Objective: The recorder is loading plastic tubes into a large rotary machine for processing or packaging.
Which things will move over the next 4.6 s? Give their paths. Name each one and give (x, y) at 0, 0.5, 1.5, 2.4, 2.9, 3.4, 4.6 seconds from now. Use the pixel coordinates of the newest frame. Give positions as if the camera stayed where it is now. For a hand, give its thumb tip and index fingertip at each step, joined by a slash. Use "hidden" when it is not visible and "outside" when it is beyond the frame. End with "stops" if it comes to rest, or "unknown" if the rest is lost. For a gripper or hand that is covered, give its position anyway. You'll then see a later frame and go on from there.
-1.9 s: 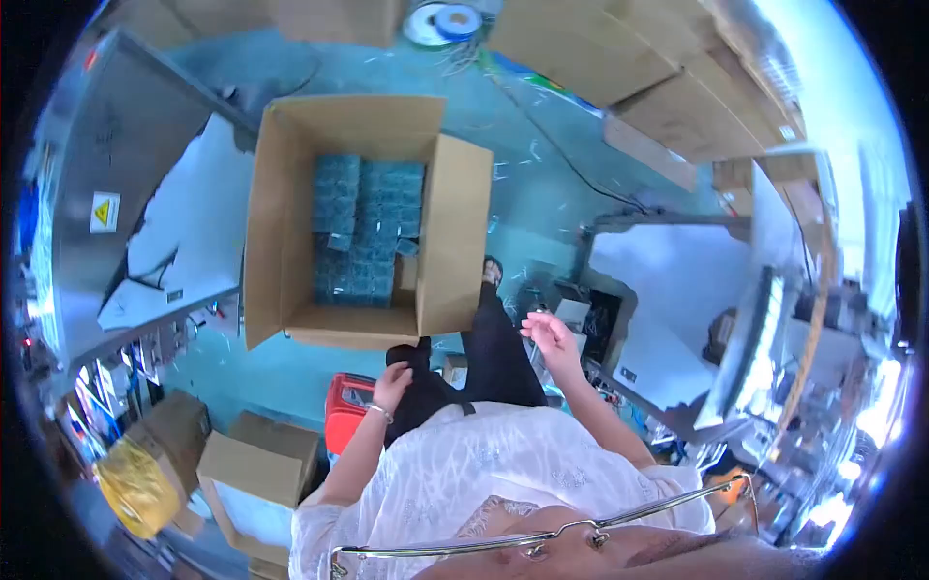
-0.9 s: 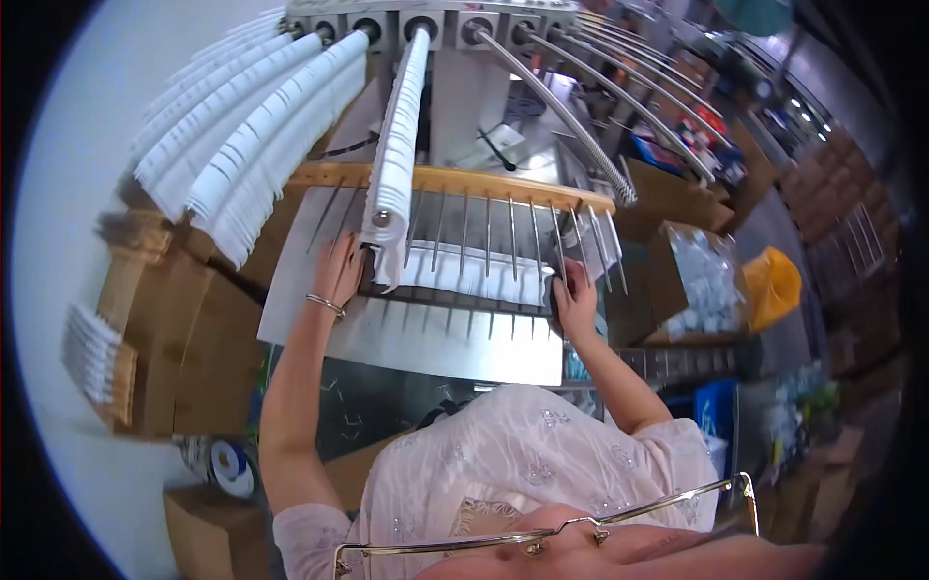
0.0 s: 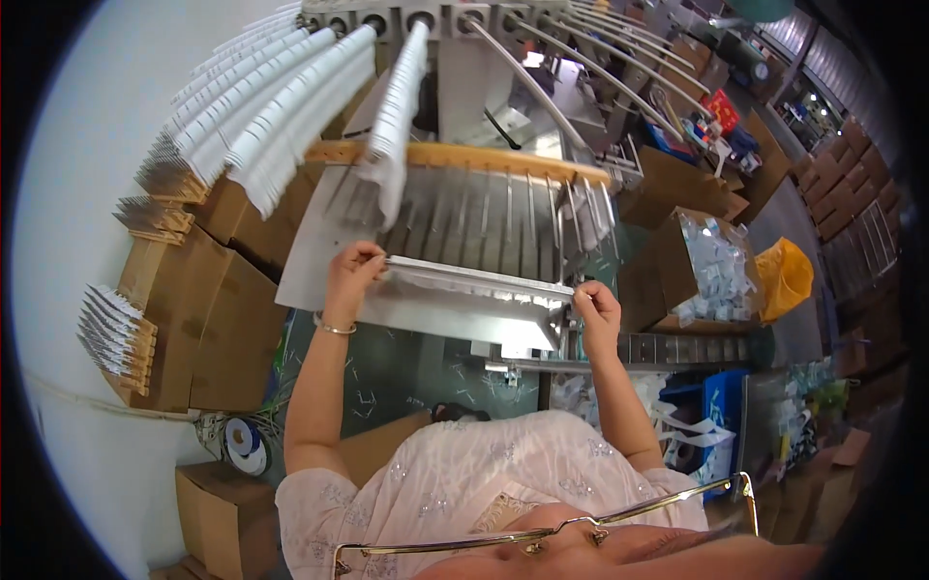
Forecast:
long metal transfer rod: (479, 275) (558, 342) (637, 408) (543, 91) (585, 97) (599, 111) (586, 107)
row of flat white plastic tubes: (479, 287) (555, 348) (629, 400) (577, 127) (611, 143) (625, 154) (625, 153)
left hand: (380, 255)/(379, 254) (451, 312)/(453, 301) (572, 224)/(616, 202) (386, 306)/(393, 304) (326, 277)/(327, 277) (323, 274)/(324, 273) (342, 296)/(347, 294)
right hand: (577, 294)/(576, 295) (668, 340)/(664, 340) (660, 551)/(660, 532) (662, 209)/(652, 195) (726, 267)/(700, 243) (729, 276)/(713, 250) (728, 268)/(686, 256)

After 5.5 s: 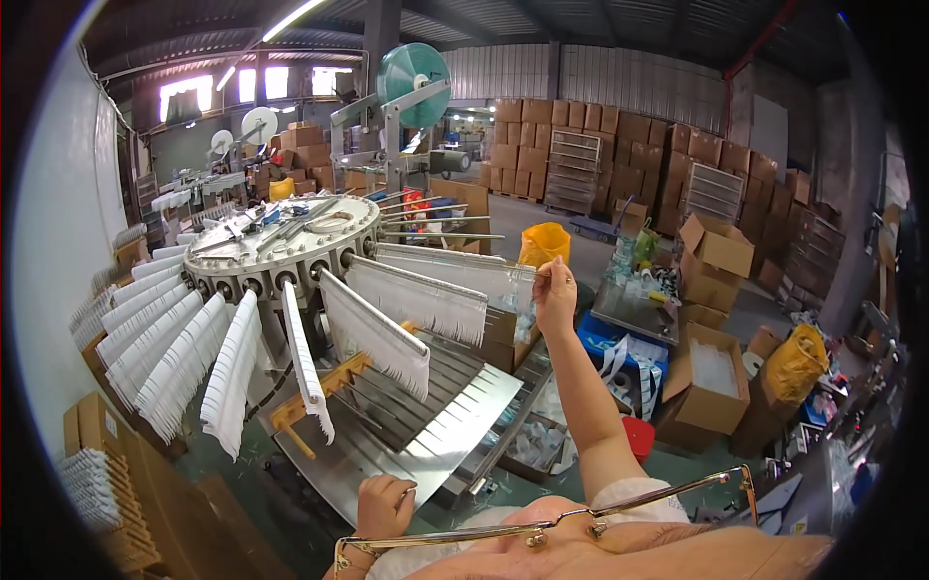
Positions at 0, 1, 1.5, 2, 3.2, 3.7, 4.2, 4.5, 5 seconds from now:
long metal transfer rod: (472, 260) (536, 334) (527, 318) (538, 319) (539, 319) (545, 364) (453, 368) (453, 368) hidden
empty wooden rack with metal pegs: (345, 373) (345, 373) (345, 373) (345, 373) (345, 373) (345, 373) (360, 346) (306, 370) (330, 480)
row of flat white plastic tubes: (457, 274) (409, 288) hidden hidden hidden hidden hidden hidden hidden
left hand: (412, 496)/(412, 489) (443, 364)/(436, 356) (444, 329)/(443, 333) (451, 331)/(447, 338) (438, 320)/(446, 322) (481, 411)/(480, 400) (351, 446)/(334, 427) (259, 459)/(239, 436) outside
right hand: (562, 258)/(544, 273) (588, 357)/(582, 355) (560, 334)/(555, 329) (569, 338)/(567, 333) (568, 339)/(565, 333) (581, 361)/(576, 365) (450, 355)/(453, 344) (473, 317)/(453, 325) (457, 410)/(428, 389)

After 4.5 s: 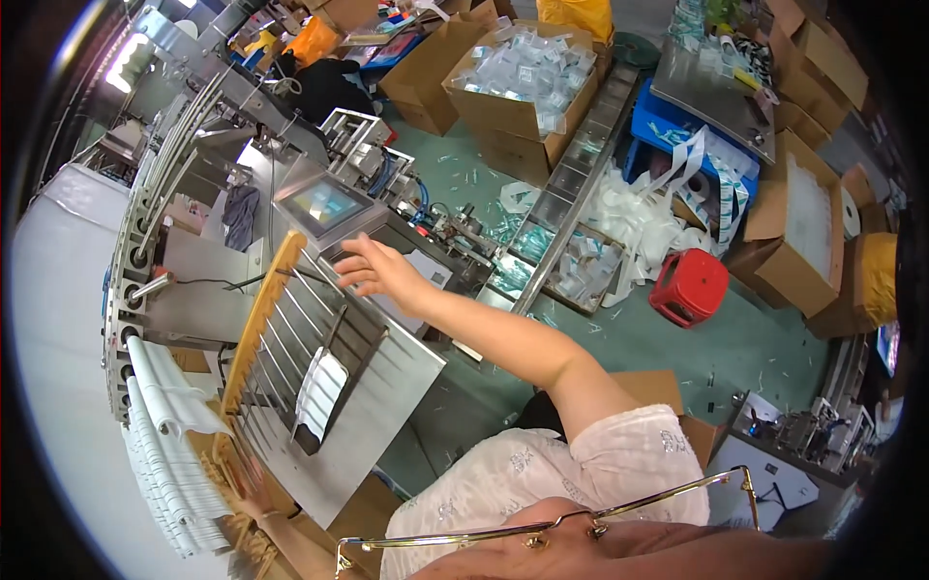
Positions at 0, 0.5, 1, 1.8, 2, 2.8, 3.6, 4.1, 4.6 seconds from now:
empty wooden rack with metal pegs: (257, 322) (288, 466) (274, 561) (267, 577) (267, 577) (267, 577) hidden hidden hidden
wooden peg rack filled with white plastic tubes: hidden hidden outside outside outside outside (267, 463) (272, 360) (240, 341)
left hand: (236, 468)/(217, 460) (308, 552)/(300, 540) (347, 561)/(341, 557) (313, 560)/(309, 557) (345, 579)/(340, 572) outside (249, 508)/(249, 500) (240, 439)/(244, 427) (221, 433)/(224, 421)
right hand: (355, 245)/(343, 251) (324, 456)/(295, 421) (297, 544)/(294, 541) outside outside (272, 579)/(264, 579) (365, 356)/(397, 361) (353, 275)/(384, 273) (314, 253)/(346, 247)

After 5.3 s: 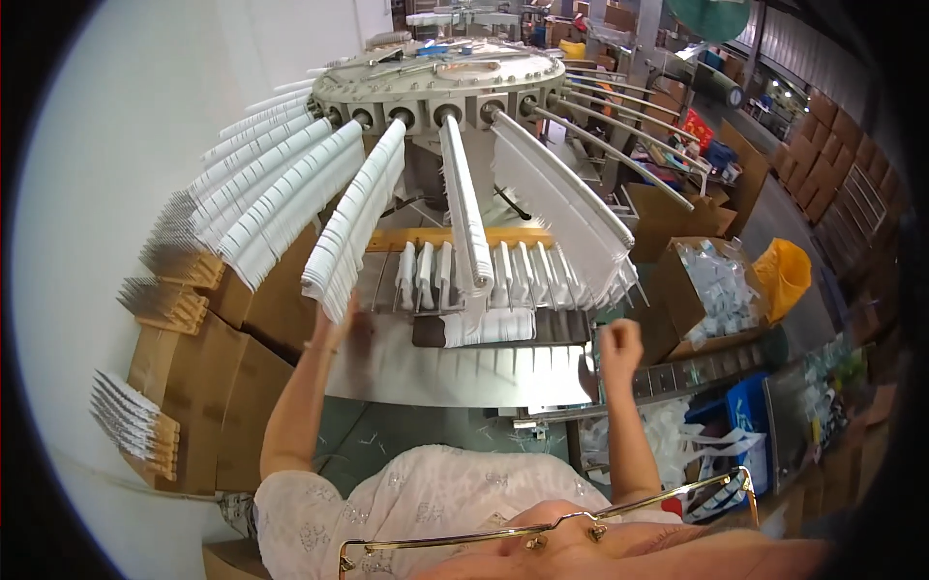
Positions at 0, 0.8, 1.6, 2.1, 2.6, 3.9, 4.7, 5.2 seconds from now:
long metal transfer rod: hidden (422, 376) (396, 361) (432, 394) (443, 382) (669, 403) (739, 262) (639, 165)
row of flat white plastic tubes: hidden hidden (381, 388) (402, 413) (420, 401) (656, 417) (724, 281) (638, 191)
left hand: (360, 298)/(355, 283) (387, 350)/(394, 346) (425, 264)/(434, 261) (424, 306)/(435, 277) (421, 322)/(440, 284) (606, 327)/(618, 322) (643, 220)/(654, 183) (523, 383)/(539, 376)
right hand: (602, 326)/(612, 317) (501, 431)/(493, 427) (408, 454)/(405, 442) (429, 500)/(431, 494) (460, 497)/(457, 484) (745, 463)/(726, 462) (810, 352)/(800, 339) (741, 226)/(725, 225)

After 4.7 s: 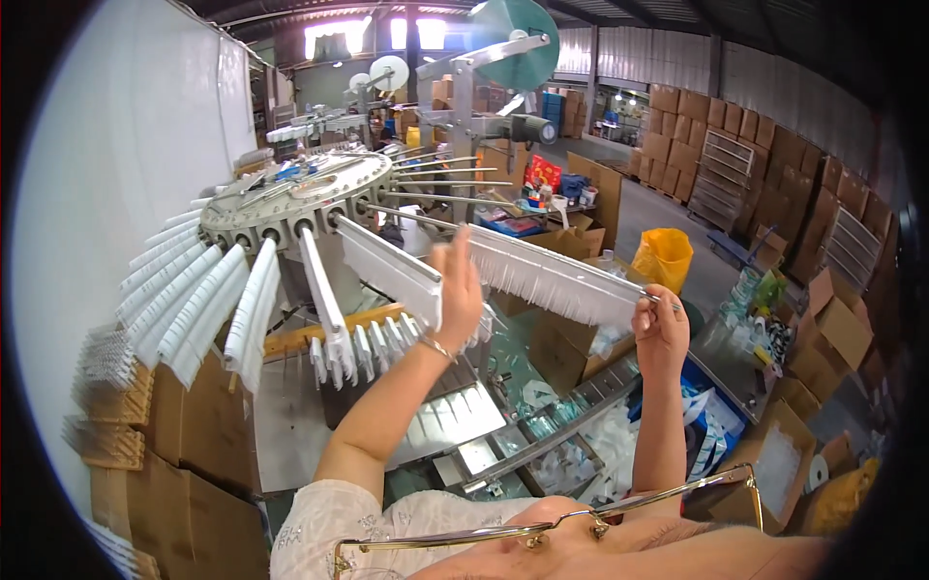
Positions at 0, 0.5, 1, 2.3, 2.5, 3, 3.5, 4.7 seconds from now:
long metal transfer rod: (559, 261) (457, 223) (457, 222) (460, 225) (459, 225) (534, 248) (466, 393) (332, 426)
row of flat white plastic tubes: (555, 281) (457, 244) (447, 240) (444, 242) (443, 242) (438, 236) stops
left hand: (469, 264)/(466, 232) (422, 423)/(430, 411) (362, 449)/(365, 447) (354, 451)/(357, 449) (353, 451)/(356, 450) (353, 452)/(355, 449) (396, 426)/(415, 400) (330, 356)/(335, 359)
right hand: (667, 295)/(652, 290) (554, 234)/(541, 240) (565, 230)/(542, 252) (569, 233)/(546, 254) (568, 234)/(544, 253) (646, 259)/(622, 273) (562, 351)/(537, 376) (365, 487)/(361, 473)

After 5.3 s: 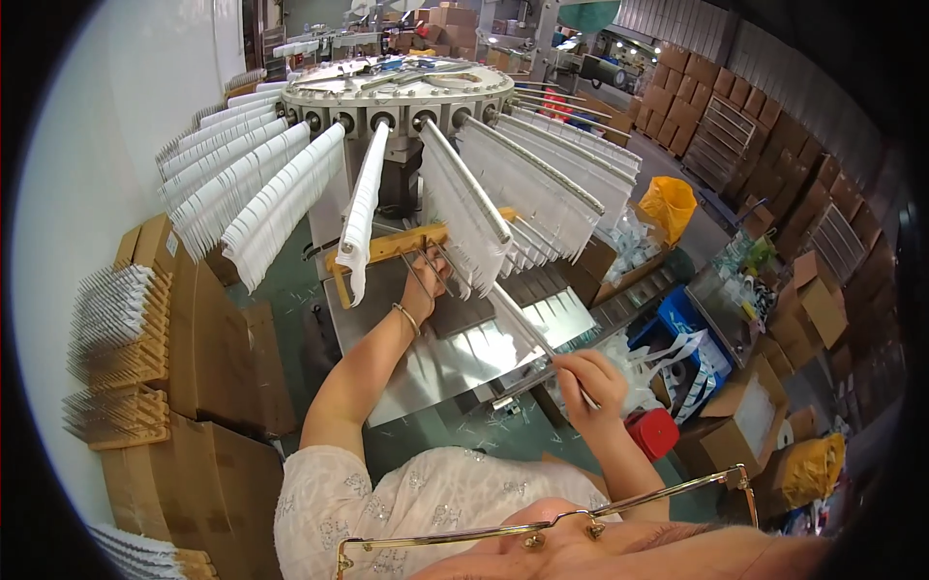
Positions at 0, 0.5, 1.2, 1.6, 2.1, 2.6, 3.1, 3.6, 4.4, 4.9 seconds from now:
long metal transfer rod: (525, 322) (549, 331) (584, 340) (616, 345) (656, 305) (682, 258) (654, 164) (584, 127) (573, 127) (644, 160)
row of flat white plastic tubes: (515, 326) (542, 340) (577, 353) (606, 364) (646, 315) (673, 270) (635, 175) (559, 138) stops
left hand: (435, 251)/(447, 256) (455, 284)/(455, 271) (507, 305)/(514, 272) (552, 287)/(562, 278) (598, 270)/(604, 261) (632, 229)/(633, 222) (596, 144)/(603, 119) (623, 272)/(633, 256) (544, 310)/(551, 304) (538, 315)/(542, 310)
right hand: (564, 371)/(562, 362) (589, 373)/(584, 365) (666, 409)/(651, 402) (698, 379)/(675, 380) (725, 324)/(704, 330) (737, 282)/(725, 282) (705, 193)/(696, 191) (638, 139)/(625, 140) (644, 141)/(630, 152) (684, 162)/(666, 170)

